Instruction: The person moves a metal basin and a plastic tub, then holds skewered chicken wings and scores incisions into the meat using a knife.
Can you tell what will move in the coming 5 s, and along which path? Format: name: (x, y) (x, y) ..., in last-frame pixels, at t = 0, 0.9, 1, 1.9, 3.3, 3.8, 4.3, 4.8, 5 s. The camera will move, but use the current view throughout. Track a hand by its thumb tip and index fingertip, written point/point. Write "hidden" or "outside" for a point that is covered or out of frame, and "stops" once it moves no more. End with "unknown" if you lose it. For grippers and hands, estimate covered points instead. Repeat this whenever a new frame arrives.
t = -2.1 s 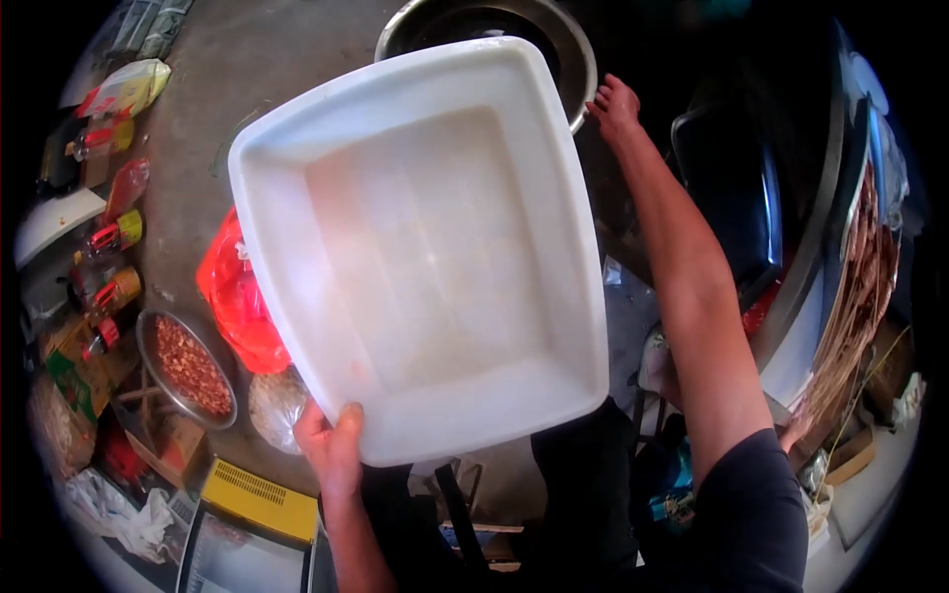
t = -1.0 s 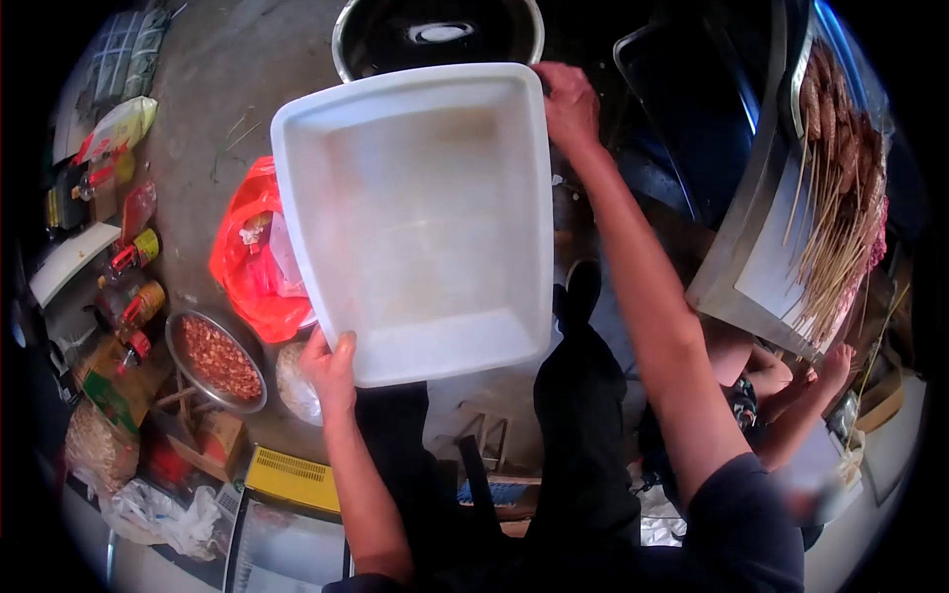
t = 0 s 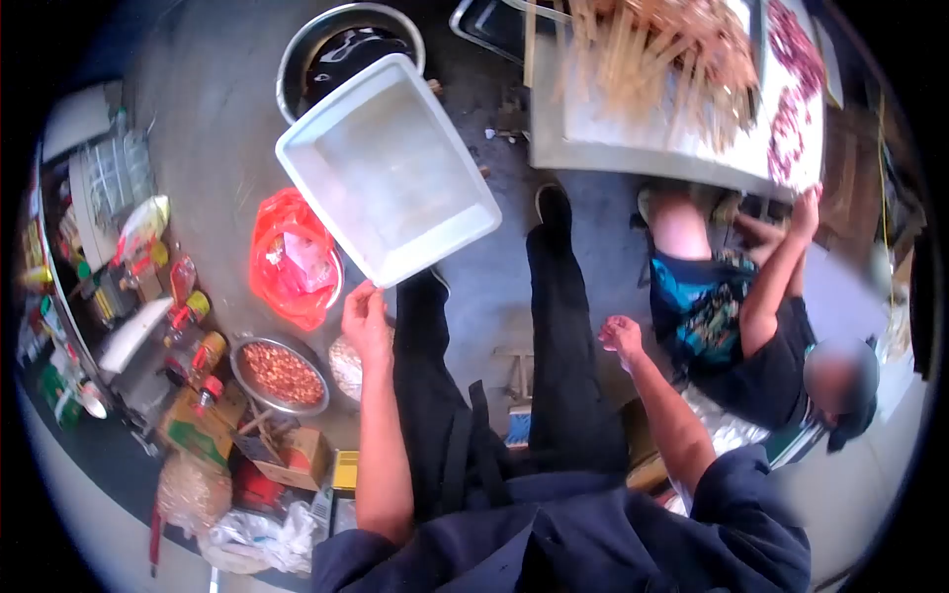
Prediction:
folding stool with blue woven seat: (519, 421) (554, 417) (560, 414) (572, 430) hidden hidden hidden hidden hidden
left hand: (376, 290)/(371, 286) (472, 324)/(467, 316) (485, 320)/(482, 313) (459, 292)/(459, 279) (398, 248)/(400, 241) (404, 268)/(402, 265) (448, 242)/(444, 237) (421, 258)/(417, 255) (422, 266)/(416, 262)
right hand: (608, 322)/(606, 321) (543, 428)/(541, 427) (543, 415)/(545, 405) (520, 426)/(519, 426) (594, 257)/(595, 255) (616, 222)/(612, 216) (704, 258)/(669, 254) (619, 310)/(644, 303) (609, 311)/(621, 315)

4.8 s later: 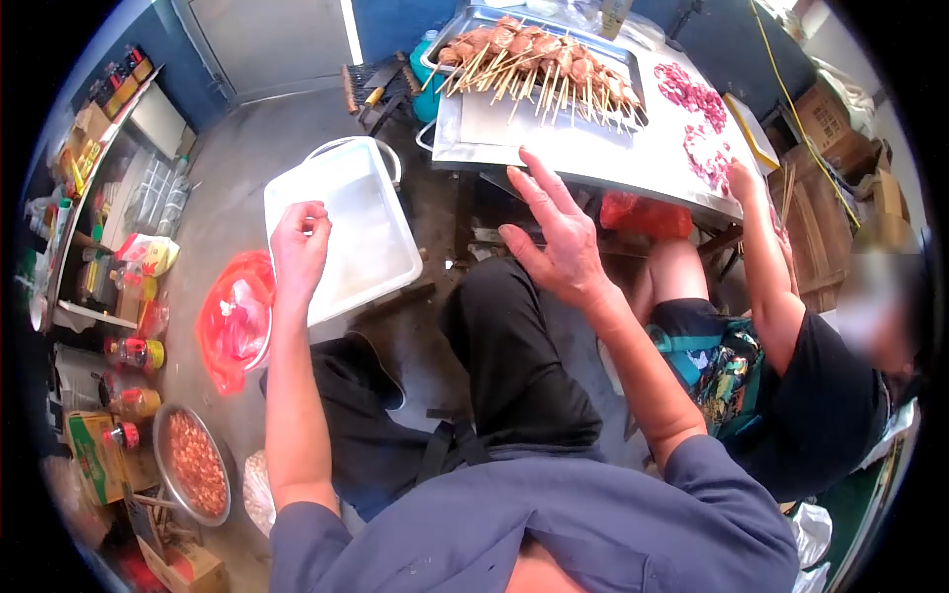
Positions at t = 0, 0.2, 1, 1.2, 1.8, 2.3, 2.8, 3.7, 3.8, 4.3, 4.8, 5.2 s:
left hand: (321, 216)/(320, 215) (318, 216)/(316, 215) (332, 220)/(331, 212) (331, 224)/(331, 216) (337, 223)/(338, 218) (351, 218)/(345, 215) (352, 233)/(350, 233) (380, 221)/(378, 217) (381, 225)/(380, 220) (383, 228)/(383, 222) (372, 229)/(371, 221) (375, 231)/(371, 225)
right hand: (512, 229)/(520, 171) (497, 226)/(501, 204) (804, 262)/(772, 218) (772, 310)/(751, 263) (742, 310)/(718, 276) (795, 175)/(757, 159) (780, 70)/(750, 79) (875, 250)/(833, 221) (870, 220)/(831, 201) (680, 221)/(671, 221) (735, 241)/(732, 237) (871, 357)/(851, 249)

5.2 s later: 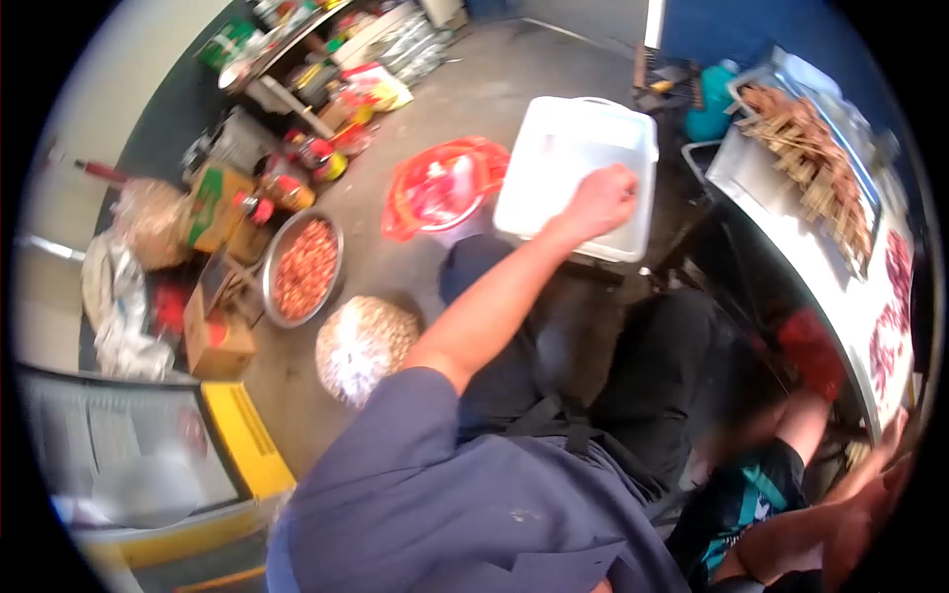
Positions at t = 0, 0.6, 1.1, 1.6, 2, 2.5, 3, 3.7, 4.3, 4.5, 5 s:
left hand: (629, 200)/(629, 193) (623, 187)/(623, 182) (587, 170)/(585, 167) (603, 178)/(602, 176) (639, 174)/(640, 169) (618, 186)/(619, 183) (634, 179)/(638, 171) (635, 182)/(636, 175) (656, 183)/(658, 177) (665, 189)/(667, 183) (679, 184)/(681, 177)

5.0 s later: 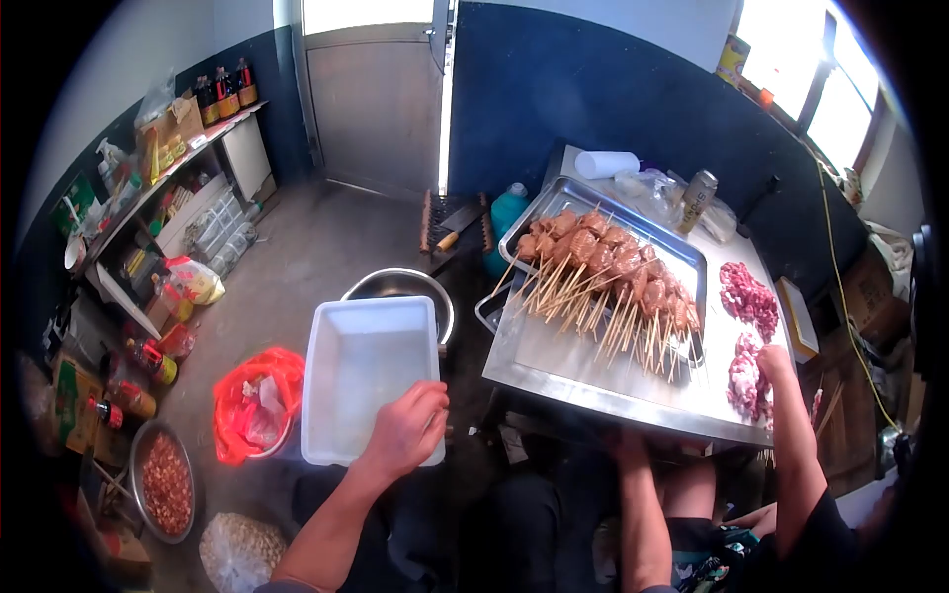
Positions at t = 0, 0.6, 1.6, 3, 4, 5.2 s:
bunch of skewered chicken wings: hidden hidden (576, 255) (523, 419) (507, 415) (521, 412)
wooden-handled knife: hidden (578, 513) (578, 537) (613, 512) (575, 503) (557, 486)
left hand: (443, 412)/(443, 405) (569, 279)/(547, 271) (579, 256)/(576, 260) (510, 474)/(503, 476) (501, 468)/(499, 449) (519, 472)/(521, 480)
right hand: (608, 427)/(605, 427) (571, 530)/(567, 523) (567, 546)/(566, 548) (594, 537)/(599, 525) (570, 548)/(586, 533) (564, 530)/(578, 510)

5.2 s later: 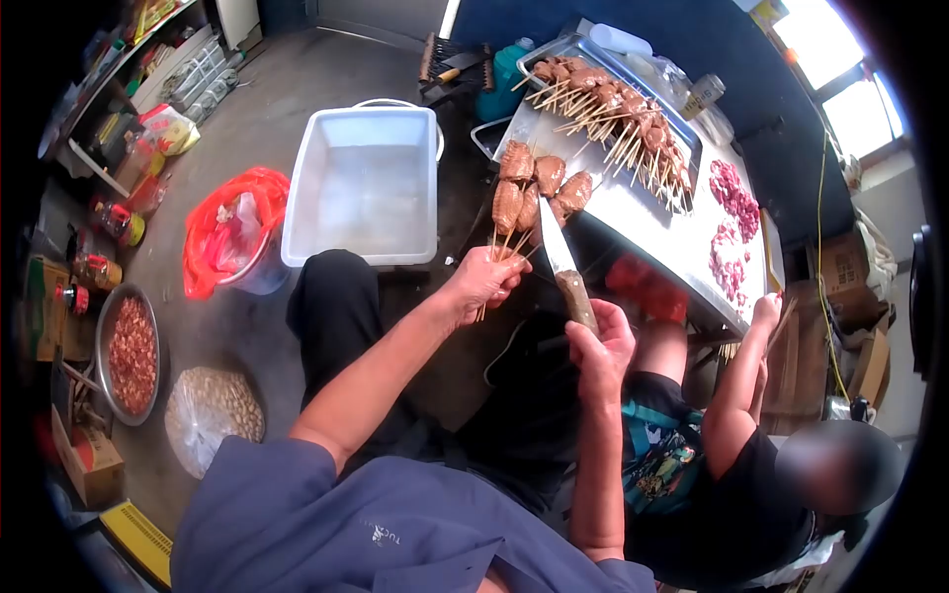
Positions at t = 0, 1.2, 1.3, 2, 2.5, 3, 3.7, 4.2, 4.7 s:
bunch of skewered chicken wings: (532, 196) (525, 227) stops
wooden-handled knife: (566, 273) (618, 280) (618, 278) (648, 218) (612, 201) (618, 214) (636, 228) (638, 218) (582, 204)
left hand: (523, 260)/(524, 271) (512, 297)/(516, 303) stops
right hand: (572, 322)/(585, 305) (634, 328)/(648, 309) (636, 323)/(651, 304) (724, 193)/(707, 200) (655, 171)/(641, 183) (669, 182)/(659, 195) (706, 205)/(694, 213) (706, 197)/(701, 207) (597, 169)/(602, 181)

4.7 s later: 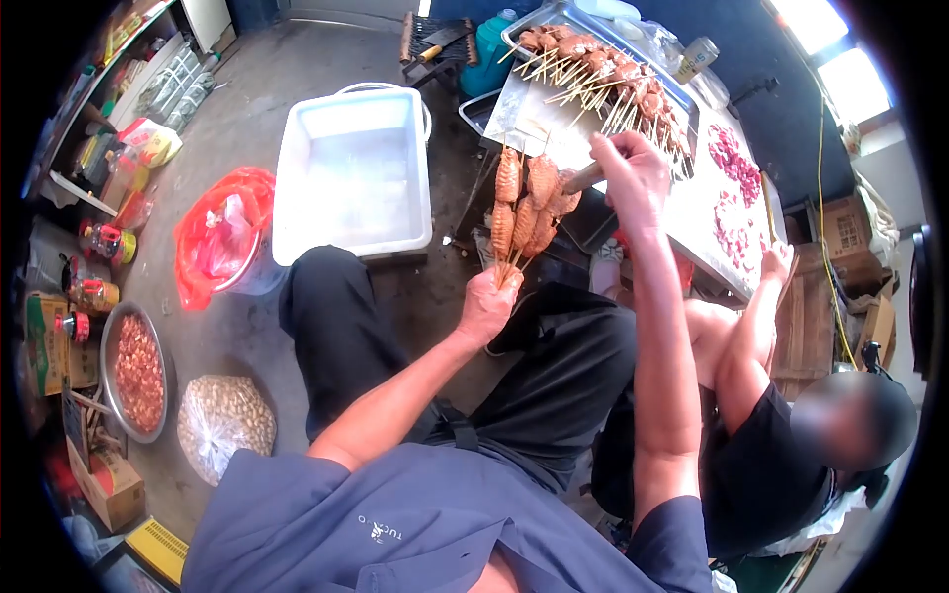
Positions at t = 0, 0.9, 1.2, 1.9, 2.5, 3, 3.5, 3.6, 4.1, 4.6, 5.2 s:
bunch of skewered chicken wings: (526, 205) (529, 203) (529, 201) (530, 203) (531, 204) (533, 204) (536, 208) (537, 200) (521, 166) stops
wooden-handled knife: (583, 178) (597, 196) (601, 201) (637, 269) (627, 264) (624, 255) (641, 271) (644, 270) (627, 225) (628, 212) (623, 207)
left hand: (518, 276)/(518, 287) (517, 276)/(519, 284) (518, 275)/(519, 283) (520, 276)/(522, 282) (523, 276)/(525, 281) (524, 277)/(526, 282) (522, 280)/(520, 286) (523, 275)/(519, 286) (519, 230)/(518, 242) stops
right hand: (597, 140)/(602, 152) (606, 183)/(611, 187) (613, 185)/(618, 191) (683, 276)/(690, 271) (665, 262)/(671, 259) (673, 250)/(676, 249) (697, 275)/(696, 273) (699, 280)/(701, 277) (675, 234)/(679, 229) (678, 217)/(679, 213) (671, 211)/(669, 202)

